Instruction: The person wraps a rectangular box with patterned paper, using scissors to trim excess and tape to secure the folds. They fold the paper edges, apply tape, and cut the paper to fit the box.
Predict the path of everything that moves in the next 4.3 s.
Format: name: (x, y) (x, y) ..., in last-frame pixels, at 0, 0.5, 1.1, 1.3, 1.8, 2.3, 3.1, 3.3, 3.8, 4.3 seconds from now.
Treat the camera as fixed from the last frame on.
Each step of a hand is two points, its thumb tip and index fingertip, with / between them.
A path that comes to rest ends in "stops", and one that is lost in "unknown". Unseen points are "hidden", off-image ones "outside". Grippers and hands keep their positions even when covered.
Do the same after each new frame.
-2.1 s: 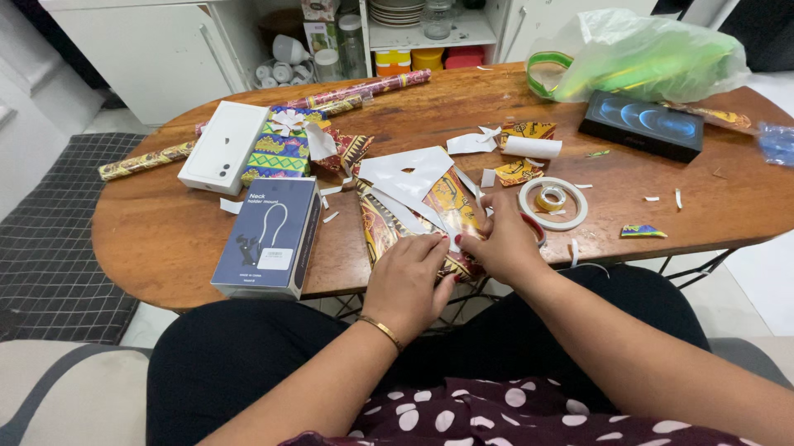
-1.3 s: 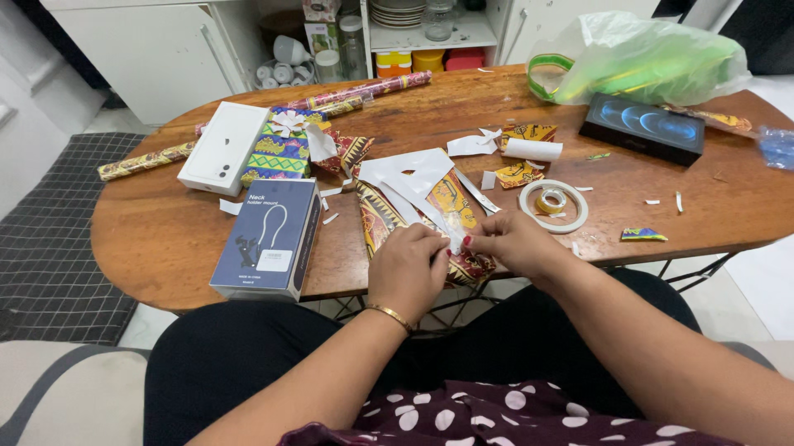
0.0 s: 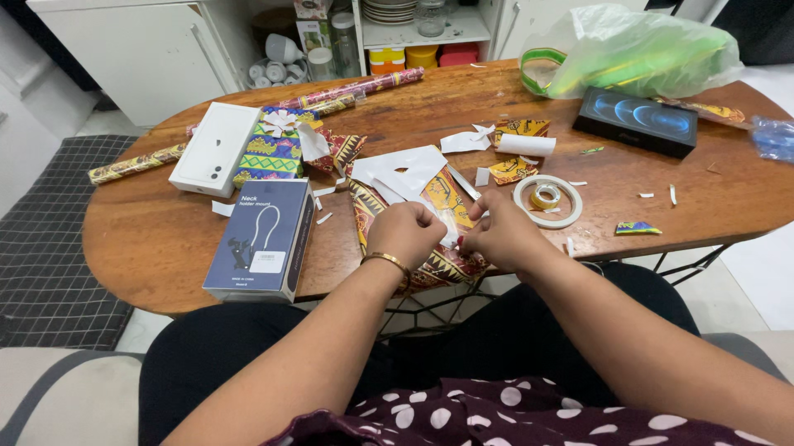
looped strip of wrapping paper, white side out: (404, 195) (401, 194) (395, 191) (386, 184) (386, 184) (402, 205) (405, 201) (405, 200) (404, 197) (411, 202)
left hand: (439, 226)/(433, 231) (434, 224)/(427, 226) (429, 225)/(425, 230) (438, 219)/(432, 223) (453, 212)/(444, 217) (433, 244)/(432, 235) (432, 246)/(434, 238) (432, 247)/(434, 239) (432, 245)/(428, 206) (436, 235)/(421, 198)
right hand: (466, 246)/(474, 221) (455, 244)/(465, 217) (448, 233)/(447, 237) (461, 233)/(456, 229) (466, 222)/(466, 221) (468, 215)/(464, 218) (453, 242)/(447, 233) (454, 244)/(447, 233) (450, 247)/(446, 233) (449, 249)/(442, 208)

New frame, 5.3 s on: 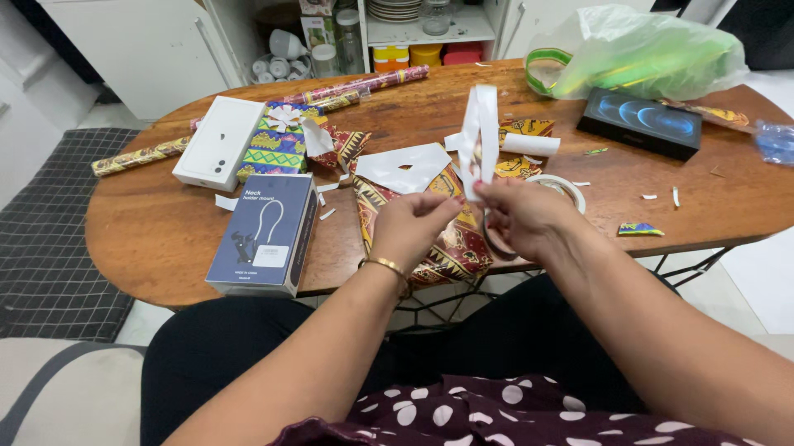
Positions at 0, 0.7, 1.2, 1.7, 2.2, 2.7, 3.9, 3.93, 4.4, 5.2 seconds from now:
looped strip of wrapping paper, white side out: (479, 142) (509, 81) (481, 97) (473, 112) (464, 113) (472, 128) (438, 214) (436, 217) (432, 214) (472, 209)
left hand: (457, 203)/(452, 204) (444, 141)/(447, 152) (459, 139)/(456, 145) (464, 148)/(461, 155) (467, 145)/(462, 150) (458, 143)/(469, 152) (383, 217)/(377, 241) (379, 221)/(375, 243) (369, 217)/(358, 230) (457, 157)/(447, 150)
right hand: (479, 184)/(481, 186) (472, 127)/(481, 123) (472, 142)/(482, 143) (477, 140)/(491, 142) (479, 146)/(488, 148) (484, 140)/(483, 148) (531, 180)/(538, 168) (536, 189)/(540, 179) (549, 215)/(541, 209) (505, 193)/(494, 192)

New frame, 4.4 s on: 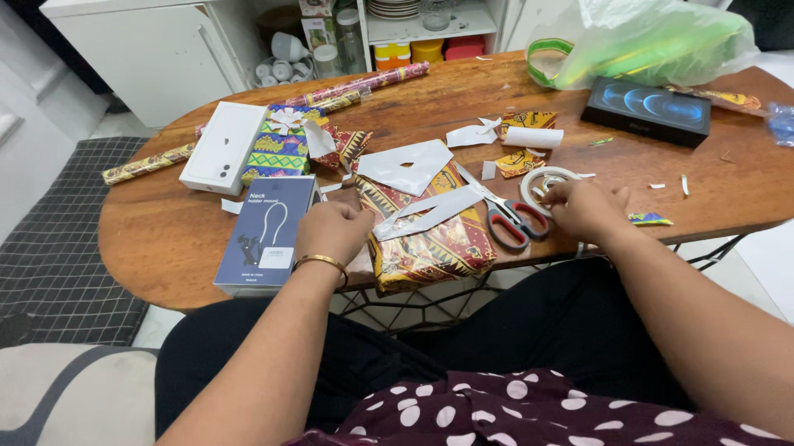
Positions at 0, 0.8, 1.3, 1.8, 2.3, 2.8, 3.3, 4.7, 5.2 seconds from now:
looped strip of wrapping paper, white side out: (429, 212) (460, 206) (460, 206) (460, 206) (460, 206) (460, 206) (460, 206) (433, 207) (441, 215)
small piece of double-sided tape: hidden (477, 171) (473, 174) (476, 175) (470, 174) (413, 146) (456, 159) (501, 111) (481, 165)
left hand: (371, 216)/(361, 229) (456, 154)/(447, 147) (460, 160)/(451, 159) (466, 183)/(455, 178) (462, 159)/(451, 173) (370, 120)/(419, 135) (410, 129)/(465, 147) (453, 166)/(449, 159) (464, 179)/(460, 169)
right hand: (554, 210)/(546, 204) (504, 188)/(494, 187) (485, 174)/(477, 168) (479, 176)/(478, 174) (485, 166)/(478, 165) (526, 200)/(540, 166) (468, 159)/(465, 164) (503, 103)/(501, 114) (481, 161)/(479, 174)

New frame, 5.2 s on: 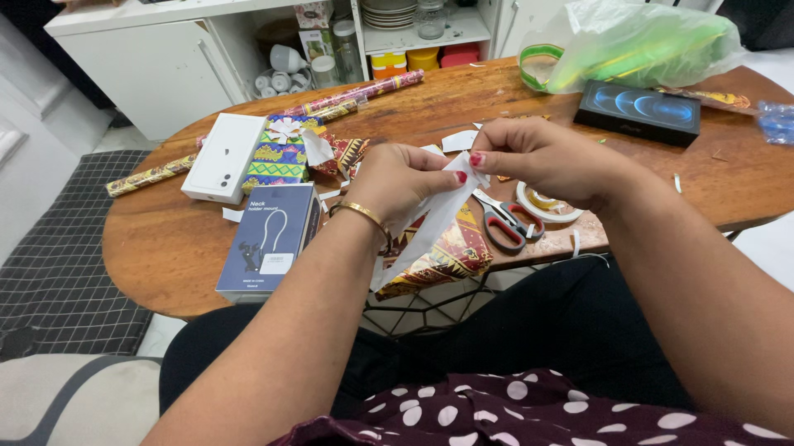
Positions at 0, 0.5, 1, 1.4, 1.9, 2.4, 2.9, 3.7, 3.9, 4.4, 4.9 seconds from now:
looped strip of wrapping paper, white side out: (434, 217) (432, 220) (438, 212) (431, 220) (429, 190) (449, 235) (441, 243) (452, 195) (453, 194) (453, 171) (454, 169)
left hand: (459, 182)/(454, 172) (462, 187)/(461, 174) (460, 176)/(453, 168) (441, 148)/(441, 158) (426, 131)/(423, 143) (455, 147)/(452, 161) (444, 151)/(443, 171) (427, 150)/(430, 170) (436, 158)/(439, 164) (443, 154)/(441, 162) (444, 152)/(441, 164)
right hand: (475, 163)/(473, 177) (472, 168)/(476, 180) (467, 166)/(482, 174) (452, 162)/(480, 178) (478, 134)/(482, 148) (465, 158)/(472, 161) (461, 165)/(472, 162) (472, 167)/(484, 138) (476, 158)/(484, 142) (459, 154)/(453, 158) (456, 150)/(452, 157)

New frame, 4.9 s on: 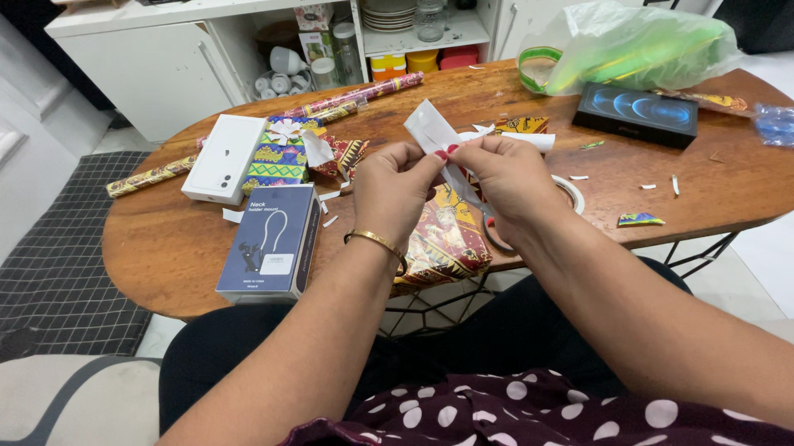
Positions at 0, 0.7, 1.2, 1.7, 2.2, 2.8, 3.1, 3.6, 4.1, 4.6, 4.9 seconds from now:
looped strip of wrapping paper, white side out: (452, 167) (453, 158) (464, 181) (452, 183) (449, 192) (447, 196) (451, 197) stops
left hand: (442, 152)/(440, 164) (440, 145)/(439, 159) (439, 148)/(444, 158) (449, 163)/(450, 166) (452, 174)/(456, 173) (450, 176)/(455, 175) (449, 174)/(453, 175) (453, 179)/(456, 177) (449, 175)/(453, 173) (454, 181)/(457, 176) (452, 172)/(460, 174)
right hand: (454, 150)/(450, 157) (451, 151)/(455, 165) (465, 154)/(478, 138) (463, 159)/(469, 150) (461, 168)/(467, 165) (462, 172)/(469, 170) (464, 170)/(469, 167) (463, 173)/(468, 174) (466, 171)/(468, 170) (457, 175)/(473, 175) (475, 163)/(472, 165)

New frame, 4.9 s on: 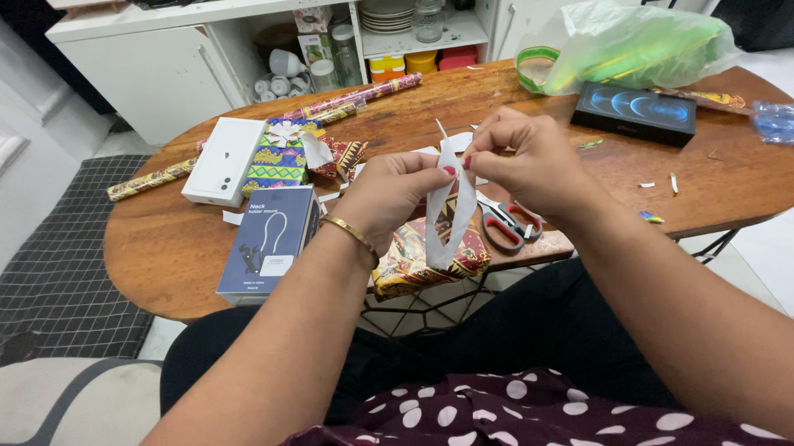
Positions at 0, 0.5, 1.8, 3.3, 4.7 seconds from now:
looped strip of wrapping paper, white side out: (449, 201) (447, 202) (446, 217) (445, 218) (447, 224)
left hand: (449, 173)/(458, 175) (447, 174)/(456, 175) (458, 164)/(460, 157) stops
right hand: (472, 164)/(469, 166) (469, 166)/(474, 166) (478, 157)/(484, 145) (476, 152)/(479, 148) (472, 145)/(471, 149)

